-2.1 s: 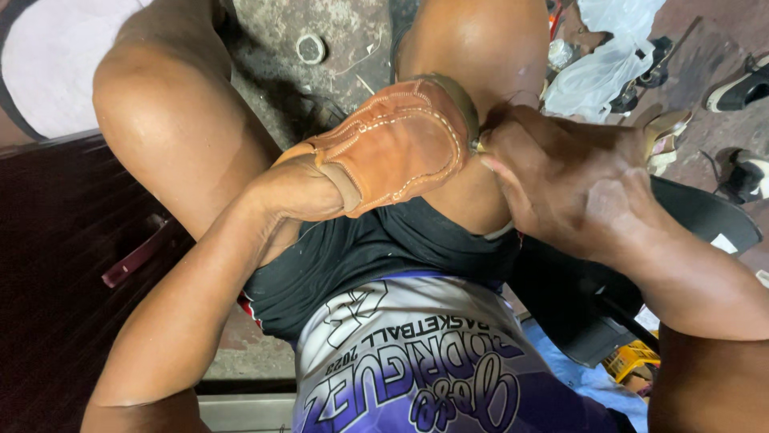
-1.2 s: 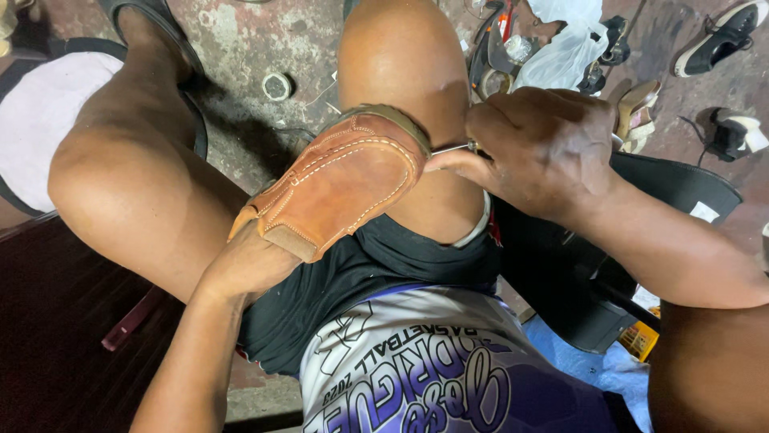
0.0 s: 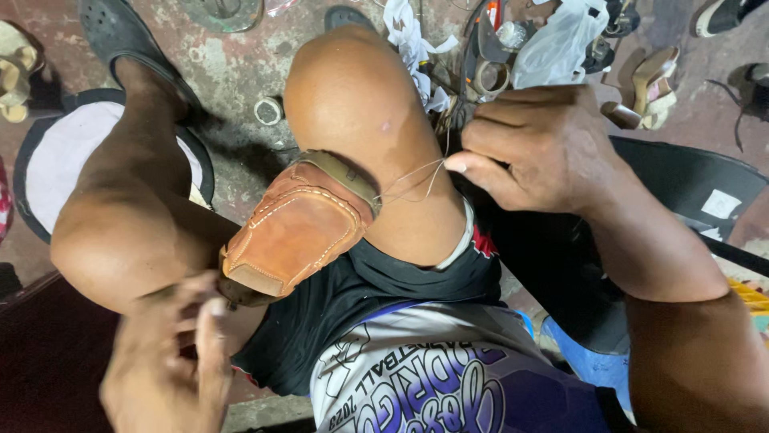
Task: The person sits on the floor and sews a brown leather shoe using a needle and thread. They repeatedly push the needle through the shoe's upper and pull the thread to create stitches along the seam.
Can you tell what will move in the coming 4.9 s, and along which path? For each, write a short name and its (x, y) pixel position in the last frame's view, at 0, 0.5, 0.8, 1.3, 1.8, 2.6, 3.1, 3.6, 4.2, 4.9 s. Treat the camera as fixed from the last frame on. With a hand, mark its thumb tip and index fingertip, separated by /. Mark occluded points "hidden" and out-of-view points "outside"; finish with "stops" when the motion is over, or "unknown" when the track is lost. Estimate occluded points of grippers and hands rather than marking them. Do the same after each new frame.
brown leather shoe: (298, 229) (287, 219) (292, 208) (292, 208) (272, 243) (291, 254) (290, 237) (308, 230) (297, 223) (310, 224)
sewing awl needle: (407, 191) (403, 202) (401, 208) hidden hidden (471, 202) (415, 196) hidden hidden (419, 203)
thin sewing thread: (418, 180) (404, 196) (394, 208) hidden hidden (407, 214) (247, 300) (214, 330) (228, 314) (252, 287)
left hand: (225, 306)/(216, 278) (411, 206)/(412, 189) (377, 238)/(376, 188) (415, 238)/(420, 198) (417, 251)/(392, 191) (225, 320)/(218, 307) (230, 313)/(239, 321) (149, 358)/(163, 397) (271, 287)/(259, 290) (252, 285)/(241, 330)
right hand: (450, 162)/(492, 150) (435, 220)/(457, 190) (406, 216)/(416, 197) (422, 197)/(426, 191) unknown

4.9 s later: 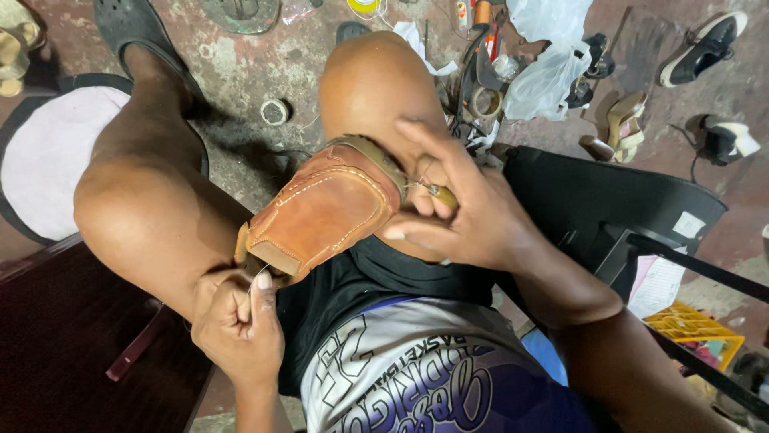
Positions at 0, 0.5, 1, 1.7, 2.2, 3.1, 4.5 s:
brown leather shoe: (324, 210) (327, 210) (321, 208) (335, 212) (332, 213) (354, 201) (364, 217)
sewing awl needle: (434, 190) hidden hidden (495, 173) (460, 162) hidden hidden
thin sewing thread: (260, 274) (252, 271) (214, 341) (194, 345) (200, 347) hidden hidden
left hand: (261, 271)/(247, 318) (246, 274)/(250, 318) (280, 276)/(277, 269) (276, 282)/(271, 300) (282, 291)/(279, 267) (285, 223)/(338, 176) (297, 228)/(354, 190)
right hand: (397, 231)/(410, 127) (379, 231)/(396, 137) (362, 233)/(383, 143) (430, 185)/(443, 174) (423, 154)/(427, 154) (438, 174)/(443, 165) (433, 182)/(430, 175)

